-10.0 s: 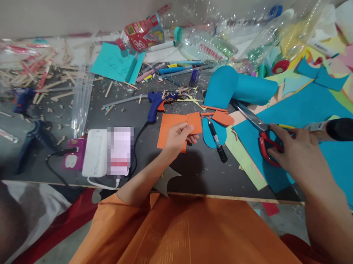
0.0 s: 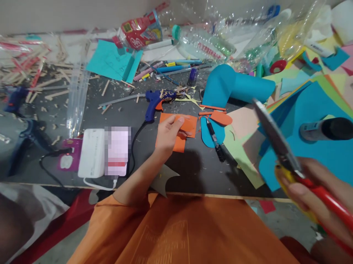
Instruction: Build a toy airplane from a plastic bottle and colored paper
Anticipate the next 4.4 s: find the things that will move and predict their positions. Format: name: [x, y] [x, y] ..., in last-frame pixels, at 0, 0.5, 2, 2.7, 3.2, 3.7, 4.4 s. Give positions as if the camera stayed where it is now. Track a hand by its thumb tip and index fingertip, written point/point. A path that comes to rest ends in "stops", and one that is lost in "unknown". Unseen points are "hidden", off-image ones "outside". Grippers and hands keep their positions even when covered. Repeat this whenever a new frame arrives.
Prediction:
scissors with red and yellow handles: [292, 167] [259, 135] [257, 131] stops
folded orange paper cutout: [186, 127] [185, 126] [200, 133] [201, 132] [202, 128] [197, 131] [188, 129]
rounded orange paper strip: [221, 118] [221, 118] [222, 127] [219, 125] [218, 121] [202, 138] [207, 129]
left hand: [187, 116]/[185, 121] [188, 116]/[178, 121] [199, 133]/[198, 141] [194, 131]/[189, 140] [201, 134]/[192, 139] [201, 131]/[191, 131] [201, 128]/[189, 130]
right hand: [286, 177]/[282, 166] [256, 141]/[260, 132] [206, 125]/[216, 127] [210, 123]/[206, 130] [202, 130]/[203, 132] [203, 131]/[203, 131] [202, 129]/[205, 132]

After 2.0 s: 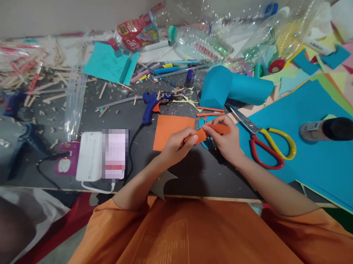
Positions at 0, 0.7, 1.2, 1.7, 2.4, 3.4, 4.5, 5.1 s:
folded orange paper cutout: [197, 136] [198, 134] [199, 131] [194, 133] [186, 132] [188, 133] [191, 135] [191, 134]
rounded orange paper strip: [220, 129] [216, 127] [215, 123] [199, 141] [204, 131] [207, 133] [212, 132] [212, 131]
left hand: [196, 136]/[196, 143] [191, 133]/[186, 142] [198, 136]/[189, 141] [198, 133]/[189, 133] [198, 130]/[186, 132] [199, 133]/[193, 136] [199, 131]/[196, 137] [198, 132]/[195, 139]
right hand: [203, 127]/[214, 129] [207, 125]/[203, 133] [199, 132]/[201, 134] [200, 133]/[200, 133] [199, 131]/[203, 134] [200, 134]/[206, 136] [202, 130]/[208, 143] [203, 129]/[208, 143]

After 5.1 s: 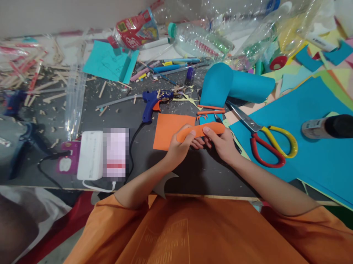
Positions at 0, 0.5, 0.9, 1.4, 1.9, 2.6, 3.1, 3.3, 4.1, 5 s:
blue glue gun with orange trigger: [154, 98] [155, 98] [152, 100] [172, 104] [178, 111] [180, 113] [178, 112] [177, 111] [174, 108] [152, 95]
folded orange paper cutout: [192, 132] [195, 133] [195, 131] [198, 125] [199, 126] [198, 127] [197, 128] stops
rounded orange paper strip: [212, 129] [214, 129] [215, 127] [219, 122] [219, 122] [218, 122] [217, 123] stops
left hand: [198, 131]/[195, 137] [165, 108]/[158, 105] [156, 113]/[145, 106] [173, 122]/[163, 106] [169, 124]/[167, 113] [169, 125]/[169, 115] [168, 124]/[168, 112] [167, 123]/[167, 111] [164, 121]/[165, 109] [158, 113]/[144, 99]
right hand: [203, 127]/[208, 142] [205, 126]/[211, 137] [206, 125]/[211, 136] [210, 118]/[216, 133] [209, 118]/[217, 134] [209, 118]/[217, 135] [209, 119]/[217, 134] [208, 119]/[216, 134] [208, 121]/[214, 133] [207, 122]/[212, 134]

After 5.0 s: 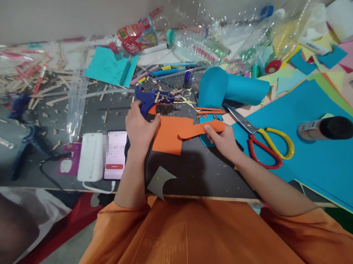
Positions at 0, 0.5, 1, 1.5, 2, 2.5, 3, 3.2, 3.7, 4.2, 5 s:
folded orange paper cutout: [193, 131] [195, 128] [192, 126] [187, 130] [187, 132] [187, 132] [188, 133] [188, 133] [187, 130] [186, 130] [187, 133]
rounded orange paper strip: [212, 127] [216, 125] [223, 118] [208, 128] [205, 130] [204, 131] [204, 131] [204, 131] [203, 128] [201, 128] [204, 126]
left hand: [157, 115]/[143, 102] [172, 113]/[171, 113] [189, 123]/[181, 131] [190, 128]/[188, 134] [191, 130]/[189, 136] [190, 130]/[189, 136] [191, 131]/[190, 137] [191, 131]/[191, 137] [189, 128]/[187, 134] [190, 128]/[186, 133] [191, 127]/[192, 129]
right hand: [204, 124]/[210, 135] [206, 122]/[211, 134] [219, 114]/[218, 126] [203, 127]/[207, 138] [200, 131]/[202, 143] [200, 131]/[203, 143] [199, 132]/[201, 143] [199, 132]/[200, 142] [198, 132]/[205, 139] [201, 130]/[211, 142] [205, 130]/[200, 133]

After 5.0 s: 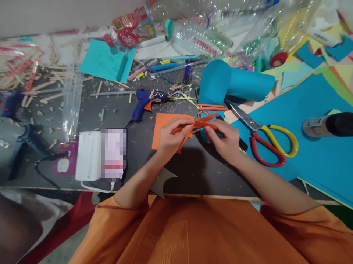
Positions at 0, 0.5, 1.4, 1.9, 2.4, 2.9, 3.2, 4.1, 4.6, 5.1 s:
folded orange paper cutout: [187, 131] [187, 130] [191, 127] [195, 127] [194, 130] [198, 133] stops
rounded orange paper strip: [205, 123] [205, 137] [203, 128] [206, 127] [204, 130] [204, 134] stops
left hand: [192, 125]/[192, 127] [195, 129]/[194, 130] [190, 124]/[185, 128] [193, 128]/[186, 132] [191, 128]/[186, 132] [198, 130]/[190, 133] [197, 128]/[190, 135] [196, 132]/[190, 134] stops
right hand: [206, 127]/[201, 131] [204, 131]/[197, 133] [208, 123]/[203, 124] [200, 126]/[206, 136] [198, 130]/[200, 134] [193, 138]/[192, 129] stops

